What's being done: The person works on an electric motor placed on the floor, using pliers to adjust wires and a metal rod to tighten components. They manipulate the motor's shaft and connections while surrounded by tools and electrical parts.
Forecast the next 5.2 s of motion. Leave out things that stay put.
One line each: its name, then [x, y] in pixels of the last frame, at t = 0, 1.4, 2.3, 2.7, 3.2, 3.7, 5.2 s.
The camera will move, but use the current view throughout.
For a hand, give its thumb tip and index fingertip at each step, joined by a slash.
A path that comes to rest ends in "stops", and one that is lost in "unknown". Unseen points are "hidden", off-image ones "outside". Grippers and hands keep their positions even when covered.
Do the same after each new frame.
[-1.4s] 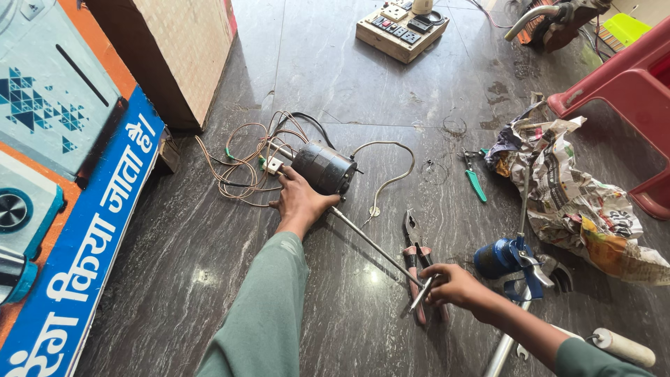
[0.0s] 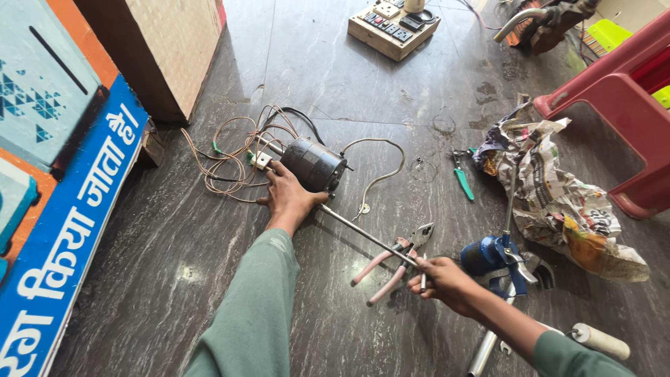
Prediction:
T-handle socket wrench: [374, 240] [366, 238] [369, 240] [369, 240] [371, 238] [369, 235] [363, 228]
left hand: [328, 199]/[271, 161] [327, 201]/[270, 161] [327, 199]/[270, 159] [328, 198]/[270, 159] [327, 199]/[270, 160] [327, 198]/[269, 159] [317, 191]/[257, 154]
right hand: [421, 257]/[412, 266] [425, 274]/[407, 254] [419, 277]/[419, 266] [420, 269]/[423, 274] [426, 276]/[420, 263] [425, 279]/[419, 246] [413, 242]/[407, 247]

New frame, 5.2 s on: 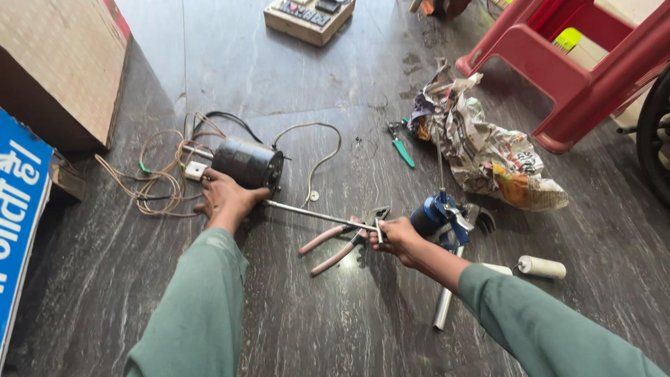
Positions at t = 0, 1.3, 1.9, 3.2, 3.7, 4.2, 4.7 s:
T-handle socket wrench: [325, 217] [322, 217] [330, 219] [333, 215] [334, 228] [334, 211] [334, 205]
black electric motor: [247, 163] [248, 166] [248, 167] [251, 166] [248, 181] [246, 174] [247, 171]
left hand: [270, 191]/[199, 166] [273, 194]/[202, 175] [274, 194]/[202, 174] [278, 194]/[208, 173] [274, 210]/[208, 198] [276, 197]/[208, 187] [277, 193]/[208, 186]
right hand: [375, 220]/[371, 225] [386, 241]/[372, 221] [379, 219]/[378, 225] [384, 216]/[382, 236] [383, 228]/[391, 241] [381, 201]/[379, 213] [390, 205]/[380, 198]

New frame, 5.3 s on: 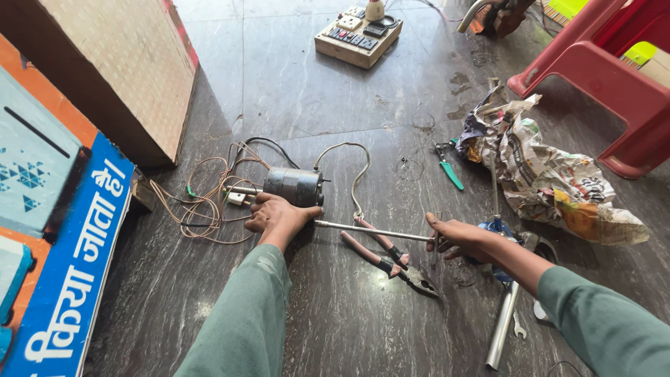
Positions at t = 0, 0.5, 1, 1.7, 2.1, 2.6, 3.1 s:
right hand: [427, 213]/[428, 248] [439, 236]/[424, 232] [428, 206]/[429, 233] [429, 223]/[432, 242] [434, 224]/[435, 223] [428, 225]/[426, 237] [422, 224]/[428, 238]

